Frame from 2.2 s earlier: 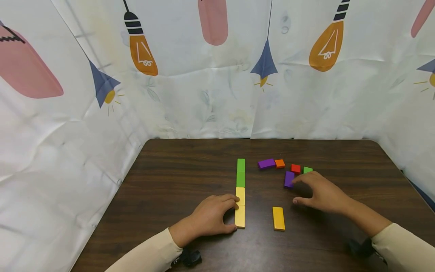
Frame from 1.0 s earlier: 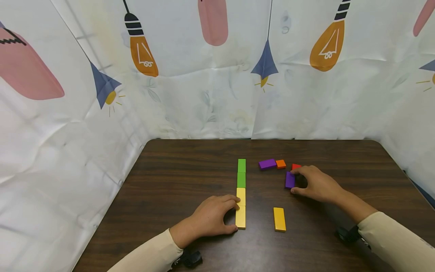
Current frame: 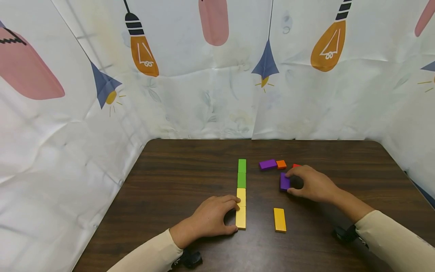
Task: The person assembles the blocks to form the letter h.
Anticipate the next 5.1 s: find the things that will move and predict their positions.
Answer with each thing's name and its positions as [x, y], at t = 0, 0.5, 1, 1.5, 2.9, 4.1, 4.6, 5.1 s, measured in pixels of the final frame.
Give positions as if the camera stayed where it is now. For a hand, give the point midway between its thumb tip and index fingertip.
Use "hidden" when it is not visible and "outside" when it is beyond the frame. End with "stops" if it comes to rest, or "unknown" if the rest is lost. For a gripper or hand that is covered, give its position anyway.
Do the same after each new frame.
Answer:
dark purple rectangular block: [285, 181] [280, 187] [278, 191] [277, 194] [277, 198] stops
right hand: [282, 186] [278, 192] [276, 197] [275, 199] [274, 202] [271, 174] [268, 169] [265, 167]

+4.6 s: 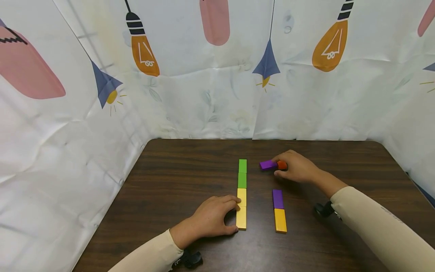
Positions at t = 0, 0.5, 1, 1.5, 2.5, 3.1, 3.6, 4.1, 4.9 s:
bright purple rectangular block: [268, 165] [269, 165] [269, 165] [269, 165] [261, 173] [258, 178] stops
right hand: [269, 169] [266, 167] [265, 166] [264, 165] [257, 175] [253, 180] [251, 181] stops

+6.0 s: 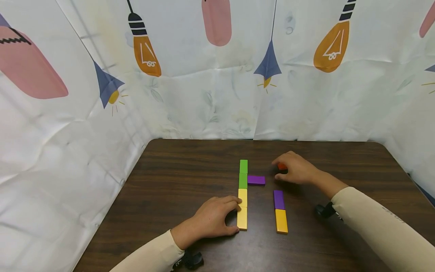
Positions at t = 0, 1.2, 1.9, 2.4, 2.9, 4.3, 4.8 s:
small orange block: [282, 166] [282, 165] [277, 170] [273, 176] [271, 178] stops
right hand: [269, 172] [277, 166] [271, 172] [267, 178] [264, 181] [275, 176] [284, 174]

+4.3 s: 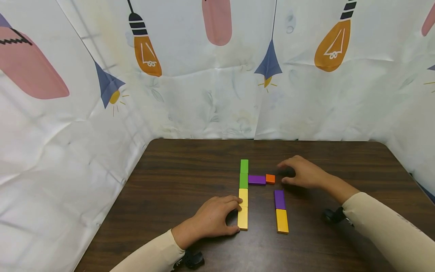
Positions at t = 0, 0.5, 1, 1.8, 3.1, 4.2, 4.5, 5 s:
small green block: [313, 171] [313, 171] [313, 171] [312, 173] [314, 177] [296, 175] [291, 175] [285, 176]
right hand: [275, 176] [284, 174] [294, 174] [306, 175] [310, 179] [293, 177] [288, 178] [281, 178]

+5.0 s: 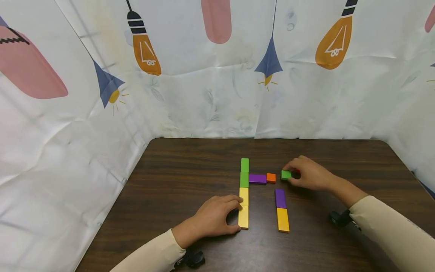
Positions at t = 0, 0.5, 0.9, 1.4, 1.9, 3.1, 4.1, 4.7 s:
small red block: hidden hidden hidden hidden hidden [301, 170] [298, 175] [290, 179]
right hand: [282, 177] [278, 179] [277, 180] [276, 181] [277, 178] [298, 171] [295, 178] [287, 183]

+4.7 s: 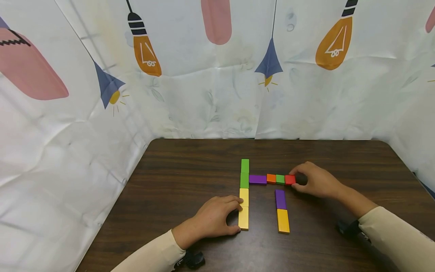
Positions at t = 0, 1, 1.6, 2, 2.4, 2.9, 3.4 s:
small red block: [290, 180] [281, 185] stops
right hand: [287, 183] [278, 189] [277, 190] [276, 191] [279, 191] [277, 191] [280, 197]

